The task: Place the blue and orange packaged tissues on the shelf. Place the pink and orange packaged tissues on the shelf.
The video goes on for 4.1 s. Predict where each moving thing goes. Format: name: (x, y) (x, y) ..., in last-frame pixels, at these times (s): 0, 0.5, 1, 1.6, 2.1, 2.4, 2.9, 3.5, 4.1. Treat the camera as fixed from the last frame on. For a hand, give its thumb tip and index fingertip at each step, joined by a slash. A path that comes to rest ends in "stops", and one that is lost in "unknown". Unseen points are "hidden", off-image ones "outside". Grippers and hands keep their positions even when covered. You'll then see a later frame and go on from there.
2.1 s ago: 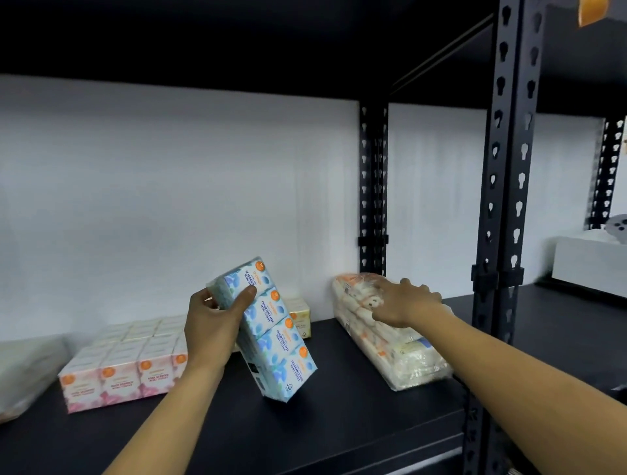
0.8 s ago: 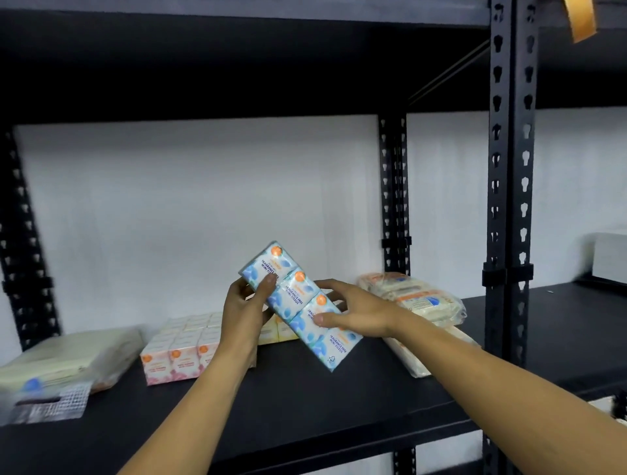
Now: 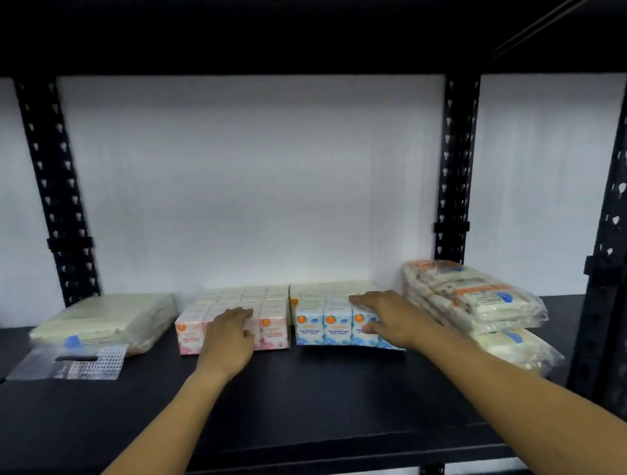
blue pocket tissue multipack: (348, 323) (334, 321) (332, 321) (336, 335) stops
left hand: (244, 332)/(249, 310) (246, 341)/(247, 308) (243, 343)/(247, 313) (243, 344)/(249, 313) (232, 384)/(245, 345) outside/(215, 466) outside outside outside
right hand: (361, 325)/(350, 292) (348, 319)/(338, 292) (341, 328)/(337, 296) (352, 333)/(343, 303) (364, 373)/(350, 336) outside/(280, 454) outside outside outside

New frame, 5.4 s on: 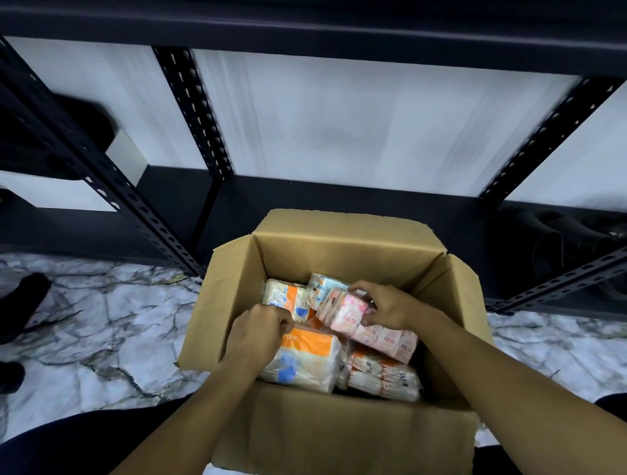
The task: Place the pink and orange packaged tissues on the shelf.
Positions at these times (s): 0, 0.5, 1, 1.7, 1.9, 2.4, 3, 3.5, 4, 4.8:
pink pocket tissue multipack: (366, 326) (366, 326) (409, 292) hidden hidden outside outside outside outside outside
wide orange and white facial tissue pack: (300, 358) (297, 362) (271, 351) hidden hidden hidden outside outside outside outside
left hand: (286, 320)/(292, 320) (290, 304)/(298, 307) (248, 239)/(258, 254) unknown
right hand: (363, 323)/(348, 289) (371, 327)/(354, 284) (428, 293)/(422, 218) unknown

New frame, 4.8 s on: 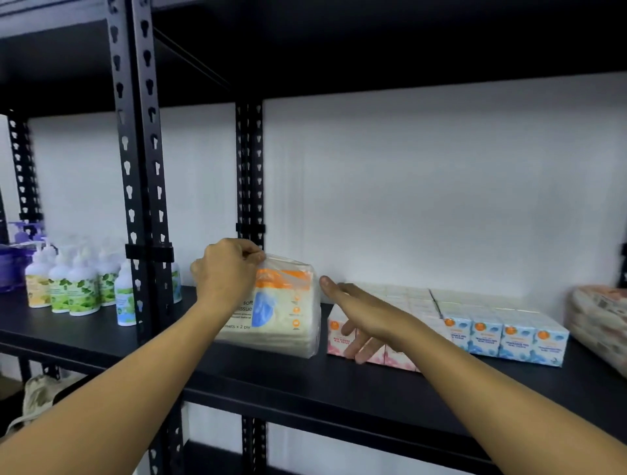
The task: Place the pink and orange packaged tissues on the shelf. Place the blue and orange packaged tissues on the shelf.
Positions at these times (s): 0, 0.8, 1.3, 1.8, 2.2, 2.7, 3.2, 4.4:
wide orange and white facial tissue pack: (269, 306) (277, 240) (278, 265) stops
left hand: (258, 252)/(263, 257) (261, 214)/(264, 214) (262, 247)/(253, 229) (250, 258)/(246, 239) (245, 250)/(239, 233) (264, 267)/(261, 250) (383, 427)/(371, 370) outside
right hand: (322, 276)/(333, 284) (294, 250)/(307, 220) (294, 276)/(317, 239) (289, 261)/(311, 236) (293, 262)/(315, 235) (323, 286)/(347, 255) (453, 463)/(467, 383) outside

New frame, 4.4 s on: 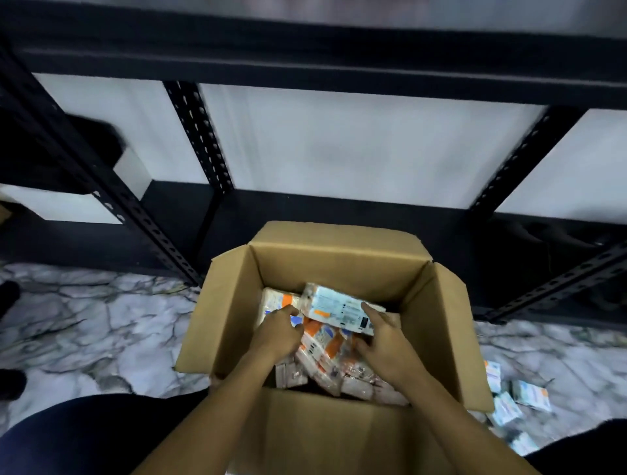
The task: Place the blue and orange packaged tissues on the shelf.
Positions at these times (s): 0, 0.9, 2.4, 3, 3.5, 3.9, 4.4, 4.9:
blue pocket tissue multipack: (341, 309) (340, 311) (429, 216) outside outside outside outside outside
long orange and white tissue pack: (333, 358) (341, 359) (316, 324) hidden hidden outside outside outside
left hand: (301, 325)/(297, 313) (318, 328)/(311, 329) (264, 170)/(260, 162) unknown
right hand: (353, 337)/(364, 301) (329, 325)/(339, 287) (466, 203)/(493, 140) unknown

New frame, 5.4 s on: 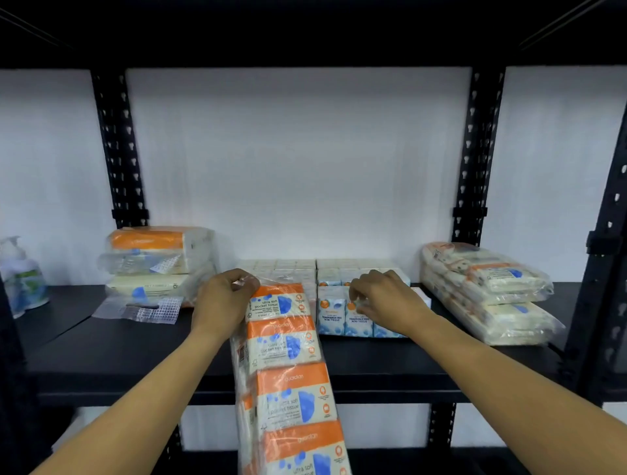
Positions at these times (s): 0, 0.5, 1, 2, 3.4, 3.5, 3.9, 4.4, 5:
long orange and white tissue pack: (289, 382) (288, 380) (287, 387) (457, 247) (500, 247) (503, 246) (500, 244) (517, 243) (511, 280)
left hand: (255, 276)/(258, 284) (253, 280)/(257, 287) (257, 272)/(262, 280) (384, 187)/(350, 179) (447, 253)/(452, 235) (447, 254)/(456, 233) (436, 247)/(439, 236) (404, 249)/(394, 232) (263, 466)/(276, 436)
right hand: (358, 303)/(353, 295) (364, 320)/(348, 284) (348, 297)/(349, 272) (466, 239)/(461, 244) (476, 237)/(489, 239) (482, 236)/(494, 239) (468, 229)/(495, 235) (454, 237)/(466, 222) (352, 440)/(356, 397)

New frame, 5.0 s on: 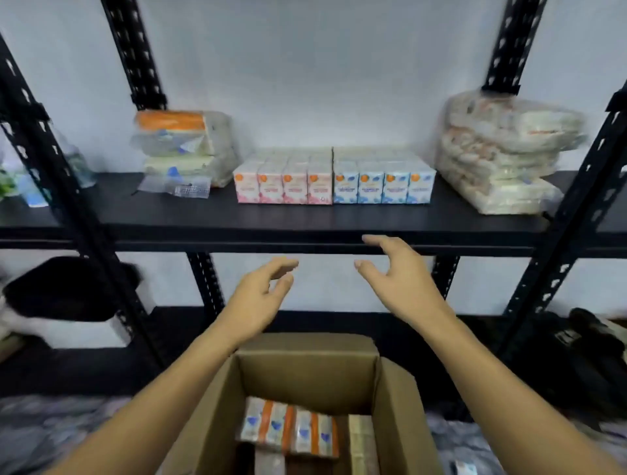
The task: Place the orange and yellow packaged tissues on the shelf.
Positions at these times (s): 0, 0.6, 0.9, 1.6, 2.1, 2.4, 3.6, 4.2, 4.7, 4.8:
long orange and white tissue pack: (290, 428) (290, 428) (290, 428) (287, 421) (288, 420) (285, 420) (271, 387) (249, 334) (242, 237) (244, 210)
yellow pocket tissue multipack: (362, 446) (362, 446) (362, 446) (359, 457) (357, 456) (348, 458) (342, 416) (340, 345) (375, 203) (382, 181)
left hand: (291, 274)/(300, 260) (246, 406)/(254, 399) (258, 419)/(262, 409) (274, 435)/(278, 395) (274, 432)/(280, 391) (275, 430)/(280, 392) (280, 405)/(270, 363) (258, 357)/(249, 288) (241, 250)/(229, 180) (240, 226)/(228, 156)
right hand: (358, 258)/(363, 235) (318, 410)/(321, 386) (320, 438)/(326, 423) (334, 453)/(360, 444) (349, 445)/(362, 442) (356, 456)/(359, 452) (337, 416)/(352, 382) (337, 334)/(352, 265) (392, 187)/(426, 95) (403, 162)/(443, 69)

